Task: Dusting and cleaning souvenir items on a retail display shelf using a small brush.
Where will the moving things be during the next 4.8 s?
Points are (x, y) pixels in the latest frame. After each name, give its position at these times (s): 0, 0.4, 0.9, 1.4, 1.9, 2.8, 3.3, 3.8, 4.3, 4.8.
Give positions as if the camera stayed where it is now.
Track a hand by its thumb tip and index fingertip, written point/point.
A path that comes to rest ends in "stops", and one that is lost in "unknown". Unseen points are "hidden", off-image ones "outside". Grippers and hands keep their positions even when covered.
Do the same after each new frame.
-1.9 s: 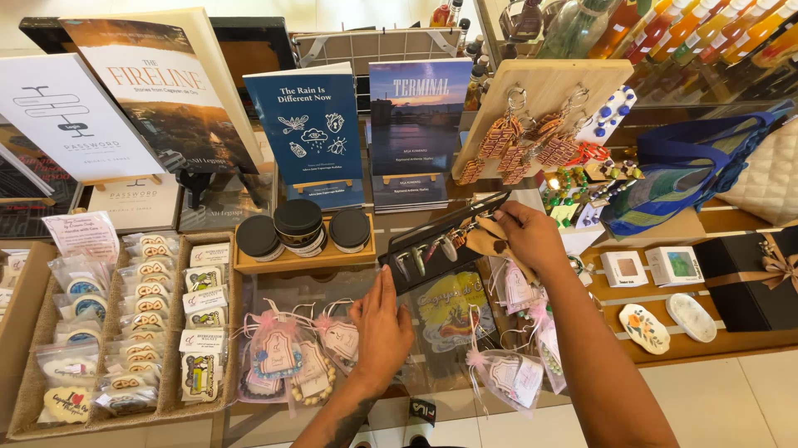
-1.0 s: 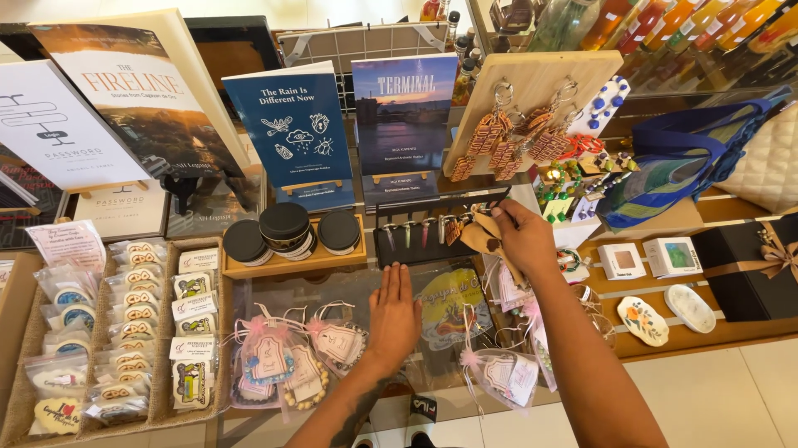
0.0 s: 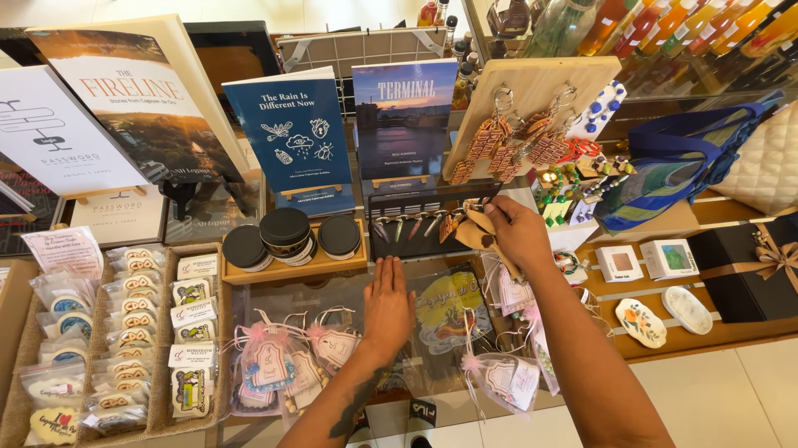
tan cloth with brown spots: (476, 231) (478, 236) (449, 299) (391, 312) (428, 286) (561, 376) (475, 368) (457, 392) (549, 381) (560, 375)
pink organza pouch with white label: (505, 378) (505, 378) (505, 378) (505, 378) (505, 378) (500, 378) (444, 350) (426, 360) (433, 371) (470, 376)
left hand: (412, 293)/(394, 259) (409, 292)/(391, 257) (412, 325)/(400, 290) (367, 353)/(365, 324) (354, 367)/(354, 338) (470, 378)/(492, 357) (433, 375)/(424, 330) (425, 395)/(408, 345) (446, 413)/(450, 357) (477, 423)/(491, 378)
right hand: (487, 207)/(492, 202) (490, 217)/(504, 194) (455, 302)/(454, 277) (403, 336)/(395, 306) (450, 287)/(444, 261) (567, 353)/(555, 335) (479, 363)/(485, 346) (459, 387)/(467, 368) (558, 382)/(555, 341) (556, 373)/(567, 344)

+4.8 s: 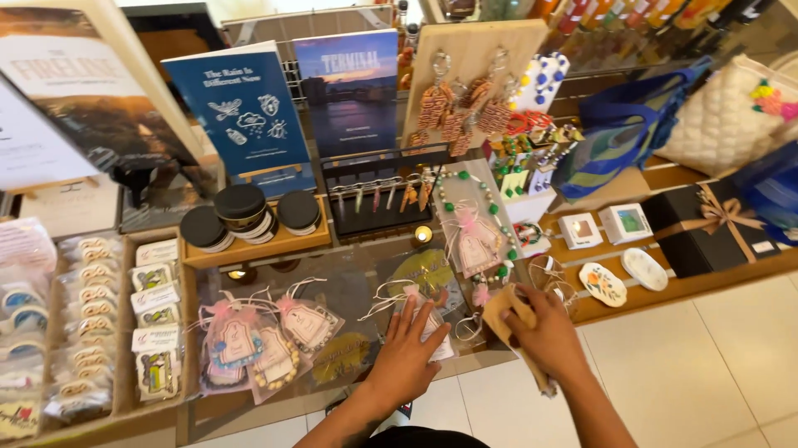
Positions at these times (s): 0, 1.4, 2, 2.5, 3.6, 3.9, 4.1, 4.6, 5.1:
tan cloth with brown spots: (509, 317) (329, 270) (331, 282) (334, 292) (337, 289) (339, 300) (339, 306) (361, 300) (394, 284)
wooden tray of black-lidded jars: (253, 225) (244, 225) (244, 228) (246, 233) (248, 232) (253, 237) (255, 240) (281, 248) (310, 248)
pink organza pouch with white label: (426, 326) (386, 337) stops
left hand: (435, 368)/(447, 326) (191, 270)/(163, 236) (180, 265)/(162, 235) (178, 263)/(162, 235) (178, 258)/(165, 233) (179, 256)/(169, 233) (181, 255)/(171, 233) (201, 258)/(197, 239) (229, 261)/(226, 245)
right hand: (504, 315)/(516, 290) (323, 268)/(329, 225) (324, 280)/(327, 236) (327, 291)/(329, 248) (331, 288)/(331, 242) (335, 298)/(335, 250) (337, 303)/(337, 257) (356, 296)/(353, 267) (388, 283)/(384, 262)

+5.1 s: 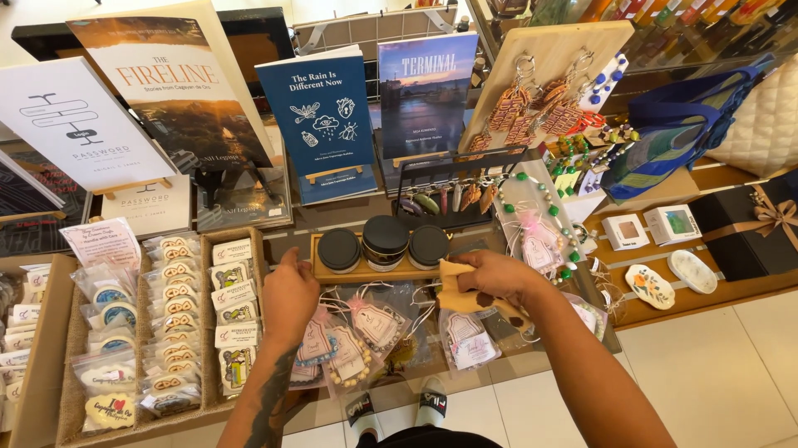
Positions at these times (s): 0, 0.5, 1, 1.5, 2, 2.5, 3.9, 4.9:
tan cloth with brown spots: (463, 289) (492, 283) (518, 276) (528, 277) (535, 279) (566, 282) (381, 347) (361, 234)
wooden tray of black-lidded jars: (383, 253) (415, 256) (443, 254) (456, 252) (463, 252) stops
left hand: (302, 266)/(296, 249) (336, 274)/(334, 259) (367, 281)/(368, 265) (384, 279)/(387, 264) (387, 283)/(392, 265) (330, 277)/(329, 258) (324, 335)/(305, 291) (322, 202)/(303, 195)
right hand: (460, 287)/(449, 266) (491, 283)/(478, 259) (516, 272)/(506, 250) (528, 271)/(516, 248) (534, 274)/(529, 250) (562, 267)/(555, 253) (378, 341)/(375, 315) (360, 206)/(377, 174)

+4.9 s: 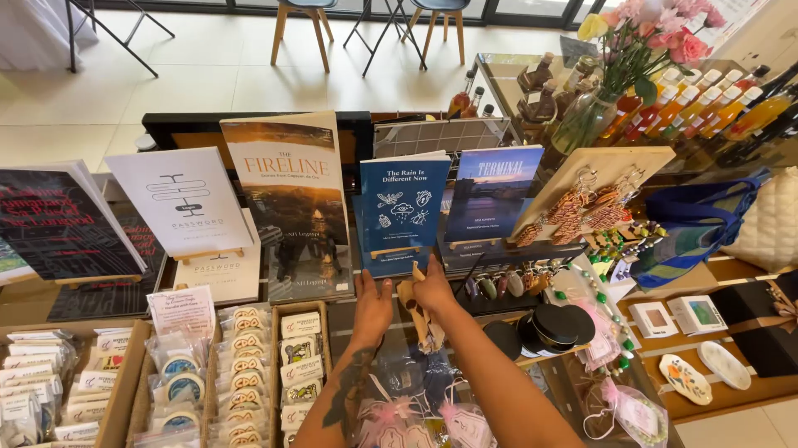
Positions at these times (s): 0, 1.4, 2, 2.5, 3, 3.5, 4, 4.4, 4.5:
tan cloth with brown spots: (418, 311) (417, 372) (413, 389) (419, 397) (426, 387) (426, 381) (415, 380) (410, 384) (408, 385)
blue book on small wooden easel: (401, 205) (406, 270) (403, 287) (407, 298) (404, 298) (402, 297) (404, 293) (386, 285) (384, 284)
blue Rain Is Different Now book: (397, 260) (398, 328) (396, 346) (398, 356) (371, 346) stops
left hand: (387, 280)/(364, 270) (387, 340)/(372, 329) (379, 354)/(359, 342) (374, 361)/(345, 336) (375, 340)/(348, 304) (375, 339)/(355, 303) (372, 345)/(349, 298) (366, 346)/(344, 302) (365, 346)/(344, 303)
right hand: (419, 284)/(434, 253) (414, 353)/(423, 330) (415, 372)/(425, 342) (424, 381)/(417, 368) (434, 366)/(430, 334) (430, 365)/(427, 335) (417, 370)/(422, 335) (412, 374)/(407, 337) (411, 374)/(407, 337)

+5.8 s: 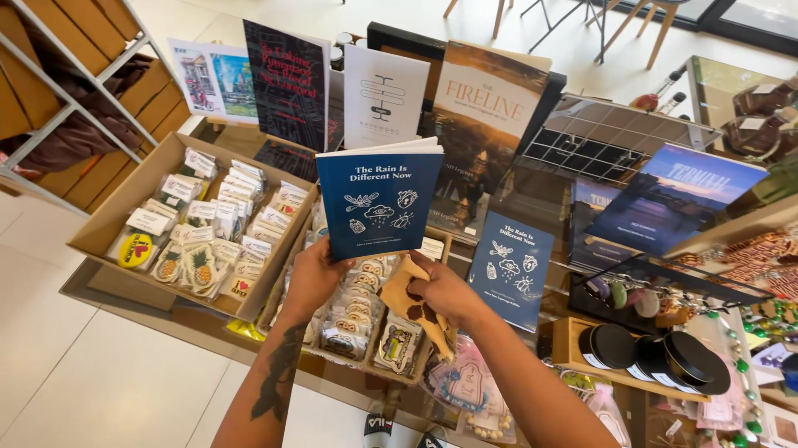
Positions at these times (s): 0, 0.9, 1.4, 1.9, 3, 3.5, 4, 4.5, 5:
tan cloth with brown spots: (410, 299) (395, 303) (393, 300) (410, 309) (517, 304) (519, 306) (538, 290) (531, 314) (536, 293)
blue book on small wooden easel: (379, 203) (355, 216) (345, 219) (340, 217) (347, 210) stops
blue Rain Is Different Now book: (510, 269) (510, 269) (510, 269) (510, 269) (525, 258) (526, 257) (536, 245) (529, 274) (523, 279)
left hand: (354, 262)/(351, 238) (334, 266)/(332, 246) (333, 267)/(328, 243) (316, 270)/(295, 222) (489, 284)/(488, 269) (504, 276)/(499, 258) (508, 262)/(505, 240) (498, 292)/(496, 273) (487, 291)/(484, 272)
right hand: (410, 288)/(406, 253) (389, 292)/(386, 262) (389, 292)/(384, 259) (408, 296)/(401, 280) (524, 304)/(541, 289) (530, 306)/(542, 291) (567, 287)/(577, 273) (557, 302)/(575, 286) (532, 314)/(553, 286)

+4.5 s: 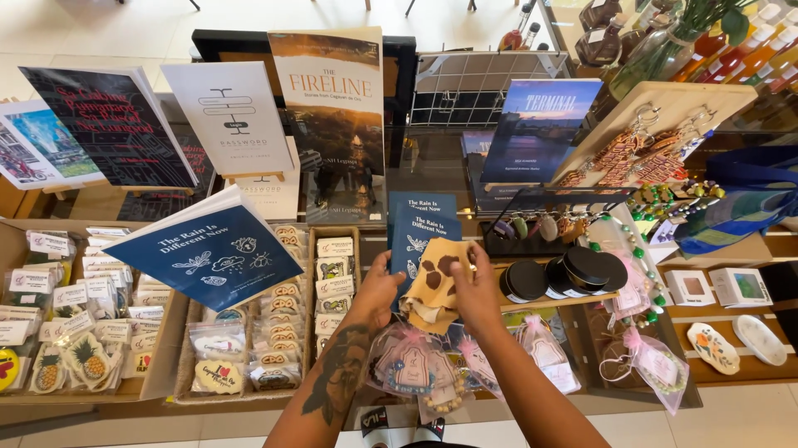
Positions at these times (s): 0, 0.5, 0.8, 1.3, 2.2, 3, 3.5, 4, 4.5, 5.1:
tan cloth with brown spots: (436, 284) (439, 260) (438, 260) (441, 256) (415, 207) (477, 240) (512, 229) (504, 218) (487, 196) (457, 153)
blue Rain Is Different Now book: (425, 245) (424, 251) (422, 254) (429, 258) (435, 230) (422, 232) (458, 201) (462, 206) (450, 191) (422, 153)
blue Rain Is Different Now book: (421, 204) (421, 204) (421, 204) (421, 204) hidden hidden (424, 274) (425, 254) (424, 269) (422, 264)
left hand: (406, 272)/(400, 253) (397, 273)/(391, 256) (395, 276)/(391, 262) (407, 270)/(398, 256) (403, 253)/(396, 219) (392, 246)/(385, 214) (406, 267)/(390, 247) (413, 291)/(388, 265) (388, 292)/(388, 278) (390, 306)/(377, 267)
right hand: (454, 265)/(468, 243) (442, 282)/(452, 248) (442, 286)/(453, 253) (437, 292)/(445, 262) (426, 253)/(417, 221) (473, 264)/(469, 253) (489, 246)/(487, 222) (480, 242)/(480, 218) (465, 217)/(464, 201) (441, 164)/(443, 163)

